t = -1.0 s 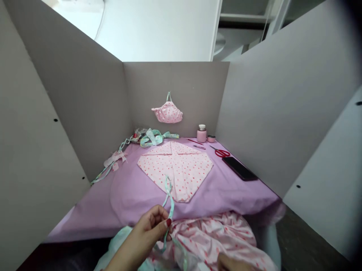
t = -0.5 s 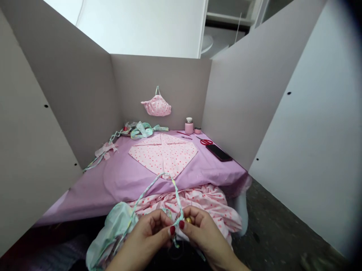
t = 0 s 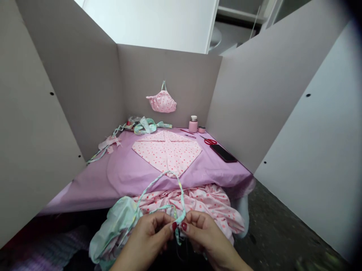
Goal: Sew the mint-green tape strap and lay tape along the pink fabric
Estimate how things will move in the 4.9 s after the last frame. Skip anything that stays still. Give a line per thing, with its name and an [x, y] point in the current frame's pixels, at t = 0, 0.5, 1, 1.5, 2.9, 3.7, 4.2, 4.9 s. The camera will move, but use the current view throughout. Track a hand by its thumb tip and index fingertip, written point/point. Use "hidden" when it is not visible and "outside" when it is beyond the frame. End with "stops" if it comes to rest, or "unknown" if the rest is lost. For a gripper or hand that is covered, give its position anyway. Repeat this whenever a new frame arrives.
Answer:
mint-green tape strap: [182, 197] [180, 199] [177, 200] [177, 198] [174, 195] stops
sewing needle with thread: hidden hidden hidden [206, 207] [169, 206] [165, 213] [157, 205] [173, 202]
left hand: [182, 225]/[177, 236] [169, 229]/[173, 233] [166, 230]/[172, 232] [165, 219]/[165, 227] [170, 214]/[168, 225] [168, 216]/[166, 223] [161, 210]/[159, 220] [164, 219]/[161, 232]
right hand: [181, 223]/[184, 232] [180, 224]/[185, 230] [177, 224]/[182, 232] [208, 205]/[204, 209] [168, 211]/[168, 213] [166, 222]/[169, 224] [179, 212]/[181, 217] [174, 201]/[175, 206]

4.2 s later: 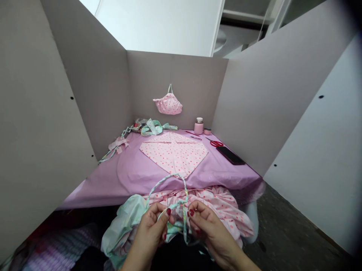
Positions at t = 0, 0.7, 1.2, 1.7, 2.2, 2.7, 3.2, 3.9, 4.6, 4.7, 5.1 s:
sewing needle with thread: [167, 203] [184, 201] [181, 200] [180, 200] [179, 206] [179, 211] [179, 217] stops
left hand: [172, 208]/[169, 218] [175, 217]/[172, 230] [175, 221]/[173, 235] [175, 220]/[174, 233] [174, 216]/[173, 226] [180, 219]/[179, 227] [180, 220]/[179, 230] [181, 223]/[181, 233] stops
right hand: [190, 210]/[192, 216] [184, 200]/[185, 205] [182, 198]/[183, 203] [180, 198]/[182, 203] [173, 239]/[167, 249] [179, 214]/[178, 223] [179, 215]/[180, 221] [181, 213]/[182, 223] [182, 214]/[183, 223] [181, 224]/[181, 236] [180, 214]/[180, 221]

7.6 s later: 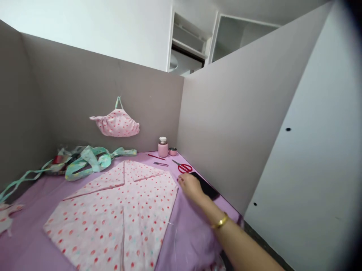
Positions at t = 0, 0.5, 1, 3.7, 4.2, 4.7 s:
small thread snips: [161, 164] [161, 164] [178, 197] [172, 165] [175, 167] [175, 167]
right hand: [175, 186]/[175, 187] [160, 162]/[161, 160] [172, 198]/[170, 200] [169, 169]/[168, 170] [167, 220]/[170, 224] [194, 270]/[195, 260]

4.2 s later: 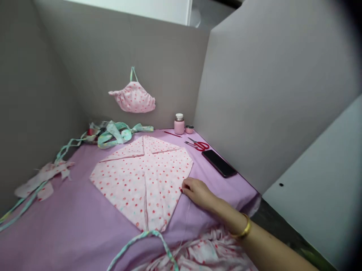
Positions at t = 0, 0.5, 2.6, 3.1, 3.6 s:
mint-green tape strap: hidden outside [71, 121] [106, 161] [132, 164]
right hand: [183, 189]/[185, 192] [211, 231]/[211, 224] [226, 147]/[228, 154] [196, 151]/[199, 153] [193, 159]/[190, 157]

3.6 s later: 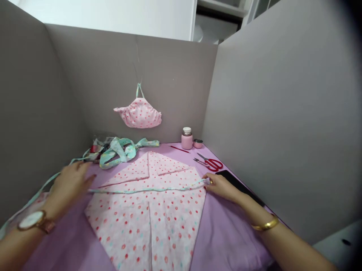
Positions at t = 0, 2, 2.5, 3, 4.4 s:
mint-green tape strap: [136, 191] [148, 203] [157, 216] [159, 213] [175, 192]
folded pink dotted fabric piece: [148, 205] [148, 205] [148, 205] [148, 205] [150, 197]
right hand: [208, 186]/[204, 182] [204, 178]/[200, 178] [198, 182]/[194, 185] [197, 180]/[194, 182] [206, 182]/[205, 182]

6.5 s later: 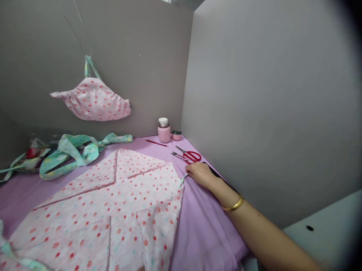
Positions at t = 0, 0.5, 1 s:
mint-green tape strap: [20, 257] [14, 268] [25, 266]
right hand: [190, 172]/[190, 175] [191, 177]/[187, 177] [177, 191]/[179, 193]

